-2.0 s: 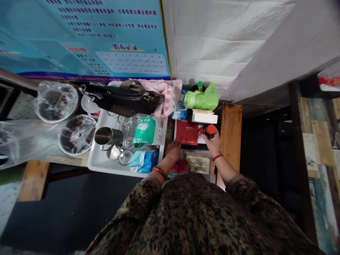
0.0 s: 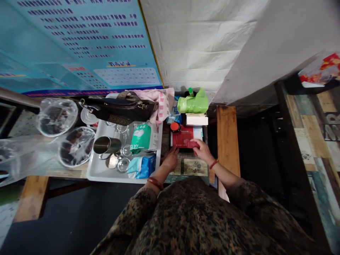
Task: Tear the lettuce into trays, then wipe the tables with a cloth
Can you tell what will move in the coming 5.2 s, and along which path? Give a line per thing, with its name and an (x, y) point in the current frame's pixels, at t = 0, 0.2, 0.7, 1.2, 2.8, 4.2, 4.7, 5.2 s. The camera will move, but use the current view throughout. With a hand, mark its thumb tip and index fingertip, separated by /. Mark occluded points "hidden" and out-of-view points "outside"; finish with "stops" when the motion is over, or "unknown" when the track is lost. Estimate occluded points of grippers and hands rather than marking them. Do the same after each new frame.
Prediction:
red cloth: hidden hidden (201, 156) (194, 162) (170, 180) (161, 179) stops
green and clear plastic package: (142, 138) (142, 138) (142, 138) (142, 138) (142, 138) (144, 142) (150, 146) (139, 149)
left hand: (174, 159)/(178, 150) (174, 159)/(179, 150) (175, 157)/(179, 148) (170, 170)/(167, 159) (169, 189)/(170, 178) (100, 160)/(109, 155) (103, 154)/(111, 148) (119, 154)/(113, 143)
right hand: (193, 148)/(188, 142) (192, 138)/(187, 132) (204, 162)/(198, 156) (197, 166)/(191, 163) (176, 175)/(168, 174) (140, 141)/(138, 130) (144, 141)/(146, 137) (136, 142)/(138, 137)

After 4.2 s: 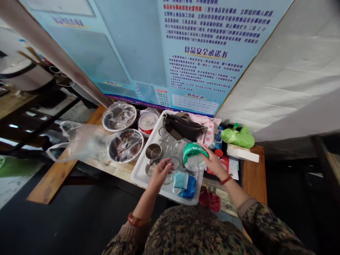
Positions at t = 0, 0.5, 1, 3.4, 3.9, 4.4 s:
red cloth: (210, 200) (210, 200) (210, 200) (207, 250) outside (128, 221)
green and clear plastic package: (194, 157) (200, 162) (188, 161) (192, 167) stops
left hand: (173, 163)/(172, 160) (173, 157)/(172, 154) (182, 162)/(178, 150) outside/(127, 252) outside (74, 247)/(86, 229)
right hand: (201, 155)/(200, 145) (206, 157)/(204, 153) (193, 155)/(192, 151) (208, 237)/(211, 219) (170, 248)/(180, 226) (132, 210)/(136, 200)

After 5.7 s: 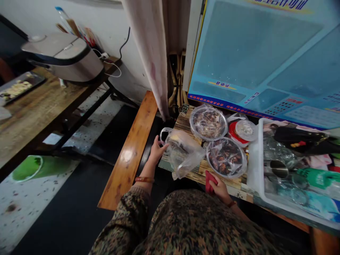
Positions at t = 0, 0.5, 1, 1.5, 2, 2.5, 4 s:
red cloth: (210, 182) (206, 176) (201, 175) (178, 141) (173, 120) (181, 160) (207, 156)
clear plastic bag: (183, 152) (189, 155) (162, 156) (153, 134) (157, 135) (162, 135) (185, 166)
left hand: (167, 144)/(161, 136) (175, 135)/(176, 133) (139, 146)/(139, 141) (138, 127)/(141, 130) unknown
right hand: (210, 180)/(209, 174) (205, 173)/(203, 168) (200, 173)/(196, 165) (181, 146)/(176, 141) (169, 129)/(169, 125) (182, 169)/(177, 164) (200, 170)/(200, 157)

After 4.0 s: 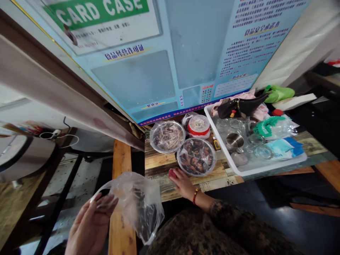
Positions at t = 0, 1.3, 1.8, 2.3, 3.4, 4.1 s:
clear plastic bag: (138, 203) (171, 170) (188, 179) (187, 194) (179, 195) (183, 213)
left hand: (101, 198)/(102, 194) (164, 184)/(158, 164) unknown
right hand: (176, 190)/(169, 178) (197, 167)/(192, 169) (209, 181)/(207, 164) (212, 182)/(207, 183) (217, 173)/(212, 162) (189, 190)/(186, 186)

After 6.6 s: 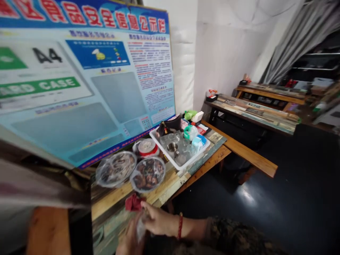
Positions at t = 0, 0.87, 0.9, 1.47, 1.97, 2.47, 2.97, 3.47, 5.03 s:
clear plastic bag: (141, 227) (237, 211) (248, 207) outside (334, 143) outside outside outside (320, 89)
right hand: (141, 230)/(136, 209) (271, 223)/(258, 212) (289, 219)/(274, 209) outside outside outside outside outside (324, 86)/(322, 88)

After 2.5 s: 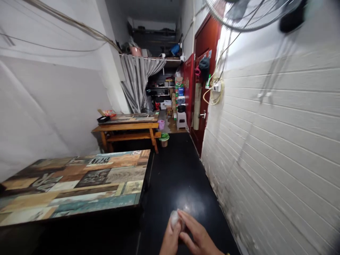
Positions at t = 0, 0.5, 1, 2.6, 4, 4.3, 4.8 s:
clear plastic bag: (175, 219) (181, 161) (174, 140) (164, 121) hidden hidden hidden
left hand: (179, 220)/(183, 214) (177, 150)/(178, 152) (173, 128)/(174, 131) (160, 115)/(160, 119) (183, 139)/(183, 144) (173, 154)/(173, 161) outside
right hand: (182, 238)/(177, 216) (181, 148)/(179, 150) (174, 129)/(173, 129) (165, 119)/(165, 120) (171, 141)/(172, 146) (159, 157)/(161, 162) outside

